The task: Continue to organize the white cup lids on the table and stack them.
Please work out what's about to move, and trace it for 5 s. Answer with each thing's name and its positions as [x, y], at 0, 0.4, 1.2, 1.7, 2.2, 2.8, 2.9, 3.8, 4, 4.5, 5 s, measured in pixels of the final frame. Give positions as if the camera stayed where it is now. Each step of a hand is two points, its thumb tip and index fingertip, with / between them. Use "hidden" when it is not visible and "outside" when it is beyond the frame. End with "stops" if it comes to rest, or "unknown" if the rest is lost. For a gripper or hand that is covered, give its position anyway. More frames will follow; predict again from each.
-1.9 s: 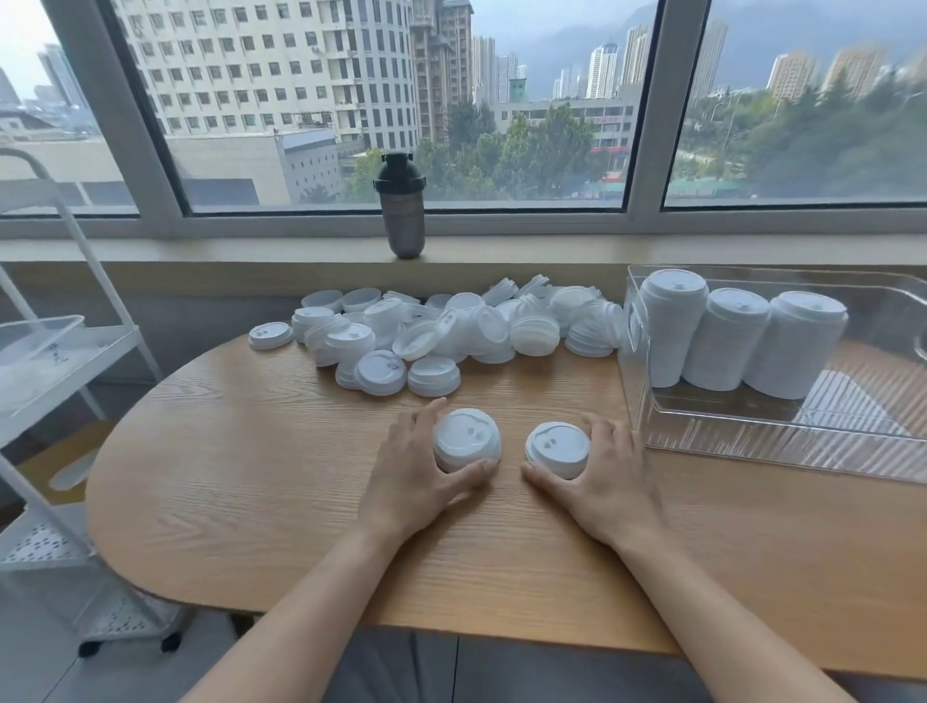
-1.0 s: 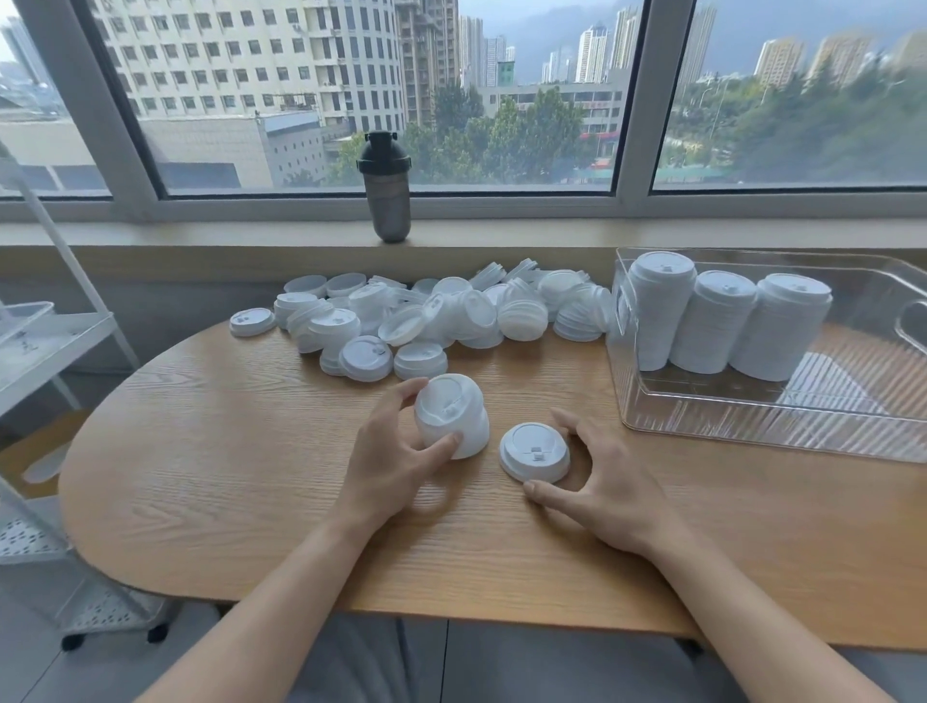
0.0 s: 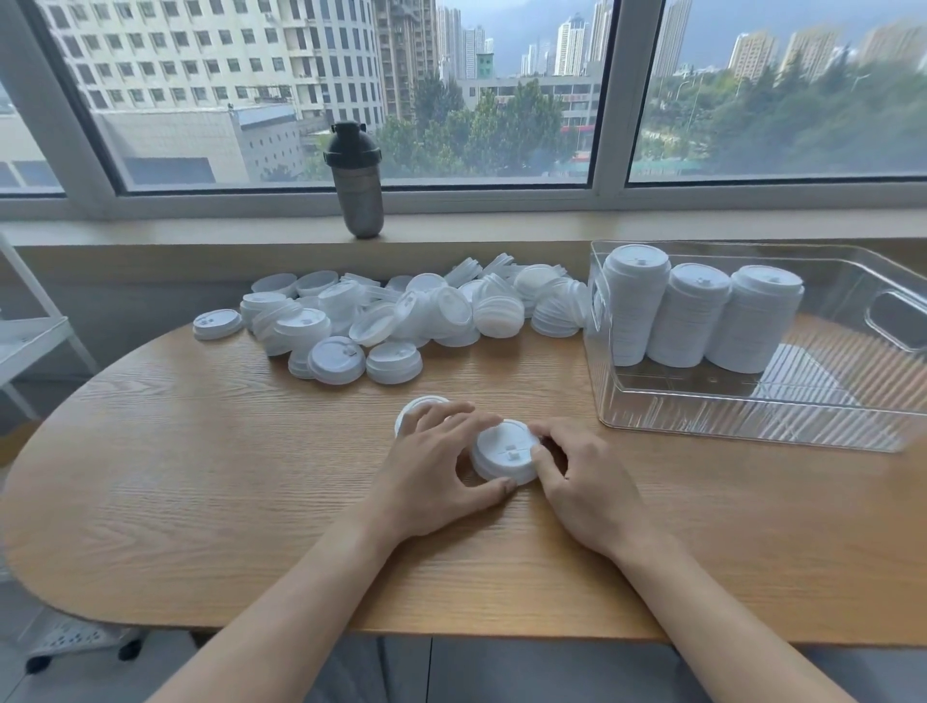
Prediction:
short stack of white cup lids: [420, 413] [428, 426] [440, 418] [440, 410] [440, 402] [440, 402] [440, 402] [448, 423] [444, 427] [447, 429] [451, 419]
left hand: [515, 478]/[501, 416] [443, 447]/[423, 387] [459, 440]/[428, 386] [528, 470]/[495, 410] [530, 480]/[497, 418] [529, 485]/[500, 420] [519, 464]/[495, 410] [451, 448]/[443, 367] [471, 451]/[435, 374] [467, 453]/[438, 382] [467, 436]/[438, 389]
right hand: [531, 447]/[524, 427] [495, 469]/[514, 409] [505, 463]/[530, 410] [539, 432]/[526, 417] [531, 444]/[524, 415] [533, 447]/[522, 421] [532, 441]/[525, 416] [508, 469]/[531, 410] [511, 466]/[530, 415] stops

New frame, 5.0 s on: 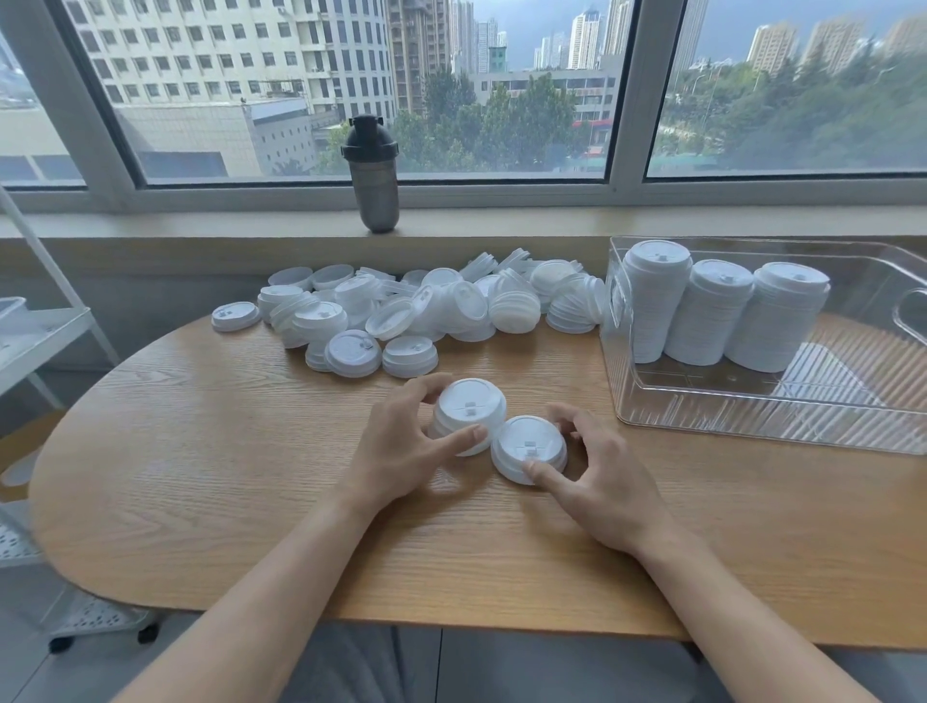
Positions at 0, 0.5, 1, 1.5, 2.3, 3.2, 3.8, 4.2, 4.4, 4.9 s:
stack of white cup lids: [529, 449] [529, 448] [525, 447] [527, 448] [529, 447] [527, 444] [527, 445] [509, 439] [472, 427] [440, 393]
short stack of white cup lids: [469, 413] [466, 416] [463, 420] [460, 423] [460, 429] [525, 428] hidden hidden hidden hidden
left hand: [485, 431]/[455, 383] [546, 462]/[514, 405] [548, 476]/[518, 412] [465, 441]/[454, 379] [471, 447]/[453, 387] [540, 465]/[515, 403] [544, 466]/[515, 397] [407, 414]/[393, 371] [363, 398]/[324, 350] [374, 367]/[320, 329]
right hand: [526, 461]/[544, 412] [564, 424]/[547, 414] [553, 440]/[539, 416] [546, 442]/[542, 415] [530, 470]/[539, 411] [558, 424]/[546, 410] [544, 439]/[541, 410] [497, 470]/[524, 397] [462, 456]/[483, 385] [433, 420]/[450, 358]

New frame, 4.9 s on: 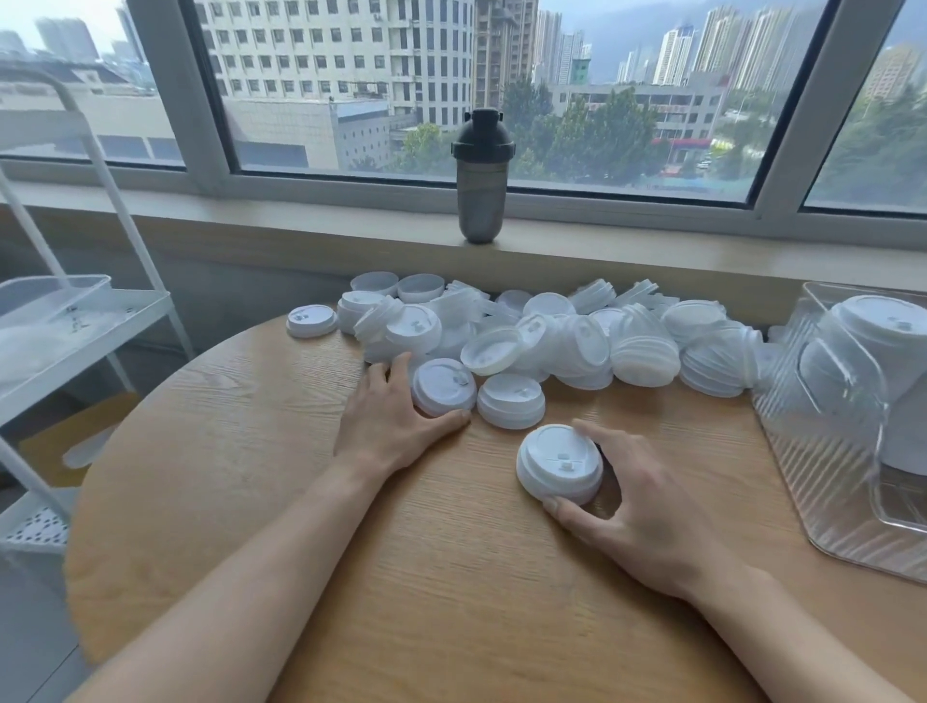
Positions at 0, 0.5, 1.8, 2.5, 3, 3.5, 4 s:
stack of white cup lids: [559, 465] [570, 479] [674, 598] [676, 604] [671, 594] [669, 592] [679, 597]
short stack of white cup lids: [443, 387] [469, 415] [552, 487] [566, 493] [566, 493] [566, 493] [561, 481]
left hand: [469, 411]/[408, 353] [491, 444]/[463, 377] [567, 534]/[525, 459] [669, 624]/[636, 508] [681, 648]/[648, 512] [685, 649]/[645, 517] [600, 510]/[538, 429]
right hand: [551, 504]/[573, 419] [561, 524]/[582, 434] [659, 664]/[686, 537] [747, 579]/[712, 535] [720, 589]/[704, 551] [716, 591]/[693, 537] [668, 667]/[697, 521]

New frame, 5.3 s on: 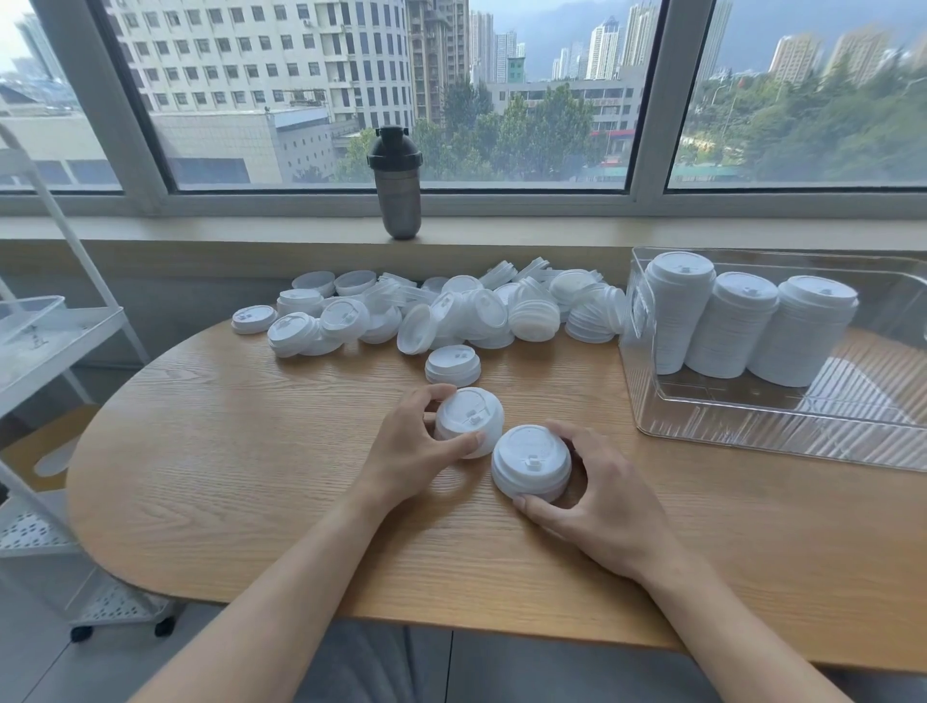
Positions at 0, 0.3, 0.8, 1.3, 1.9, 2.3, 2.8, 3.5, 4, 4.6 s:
stack of white cup lids: [530, 464] [531, 466] [529, 461] [532, 462] [531, 461] [532, 464] [532, 458] [533, 459] [530, 427] [529, 423]
short stack of white cup lids: [469, 420] [482, 415] [465, 425] [465, 425] [473, 423] [491, 415] [532, 443] hidden hidden hidden
short stack of white cup lids: [452, 365] [452, 365] [452, 365] [452, 365] [452, 365] [452, 365] [452, 365] [452, 365] [456, 360] [483, 378]
left hand: [478, 439]/[452, 391] [496, 439]/[471, 391] [521, 471]/[505, 406] [527, 473]/[522, 417] [470, 448]/[464, 389] [510, 442]/[472, 379] [558, 483]/[527, 411] [501, 422]/[495, 394] [480, 376]/[432, 348] [501, 394]/[465, 348]
right hand: [519, 503]/[541, 427] [541, 463]/[554, 411] [565, 437]/[546, 425] [559, 448]/[546, 422] [532, 482]/[547, 421] [560, 447]/[552, 412] [563, 441]/[547, 415] [526, 486]/[549, 411] [513, 464]/[540, 382] [513, 459]/[543, 382]

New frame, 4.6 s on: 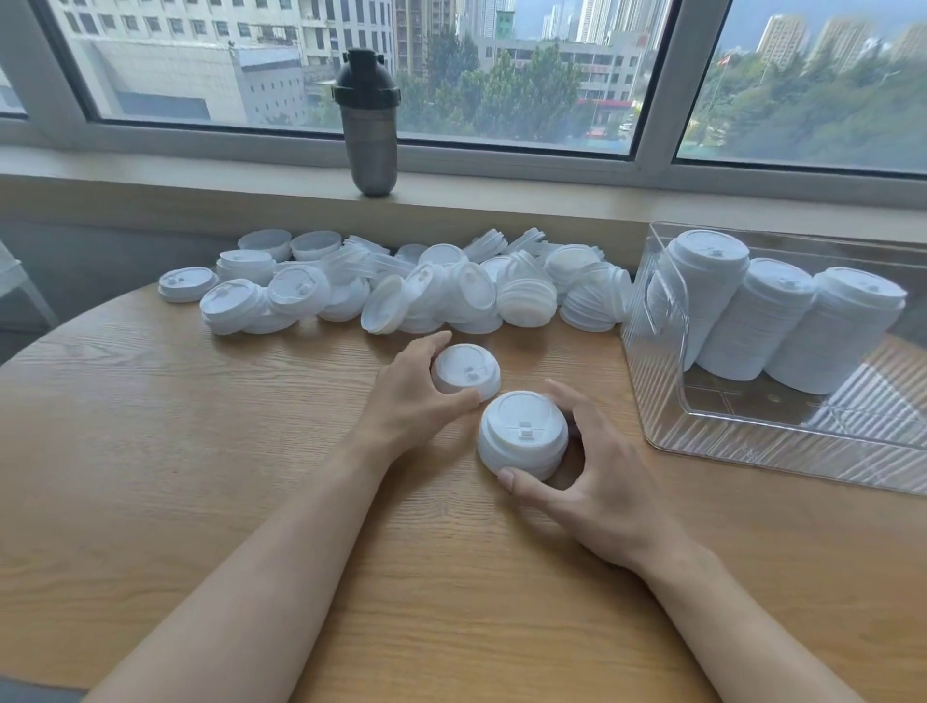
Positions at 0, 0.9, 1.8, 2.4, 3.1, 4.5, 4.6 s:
stack of white cup lids: [523, 436] [525, 437] [529, 435] [528, 432] [528, 434] [728, 471] [793, 442]
short stack of white cup lids: [466, 373] [473, 368] [470, 374] [472, 379] [523, 404] hidden hidden
left hand: [488, 394]/[445, 333] [536, 445]/[513, 381] [451, 398]/[441, 343] [497, 401]/[456, 350] [530, 436]/[505, 369] [553, 442]/[554, 406] [579, 443]/[578, 407]
right hand: [502, 483]/[541, 384] [571, 408]/[557, 379] [521, 461]/[545, 383] [520, 458]/[545, 383] [578, 405]/[560, 371] [680, 528]/[739, 403] [736, 497]/[805, 378]

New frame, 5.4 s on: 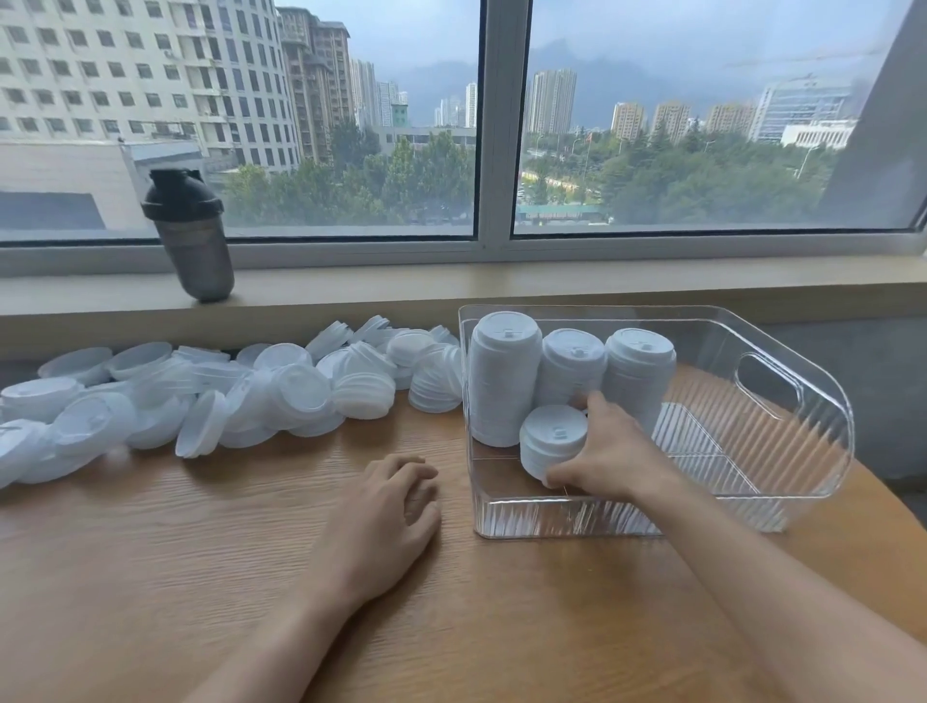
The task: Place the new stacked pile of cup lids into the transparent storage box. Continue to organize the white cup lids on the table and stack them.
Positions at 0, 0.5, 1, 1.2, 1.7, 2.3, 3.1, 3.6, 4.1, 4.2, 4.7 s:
leaning bunch of white cup lids: [20, 451] [20, 451] [20, 451] [20, 451] [20, 451] [21, 450] [84, 508] [250, 576] [251, 580] [253, 574] [271, 635]
short stack of white cup lids: [93, 423] [93, 423] [93, 423] [93, 423] [93, 423] [90, 425] [180, 487] [403, 572] stops
left hand: [438, 501]/[438, 470] [436, 501]/[438, 477] [384, 528]/[388, 505] [281, 547]/[289, 521] outside [50, 473]/outside [95, 543]/[68, 464] [261, 632]/[239, 509] [255, 646]/[229, 539] [256, 634]/[222, 537] outside/[265, 578]
right hand: [545, 482]/[570, 412] [522, 476]/[568, 411] [499, 537]/[501, 512] [373, 613]/[378, 577] [138, 598]/[160, 528] [58, 474]/[107, 394] [132, 541]/[189, 442] [358, 650]/[413, 524] [374, 625]/[416, 521] [383, 624]/[418, 524] [386, 619]/[421, 519]

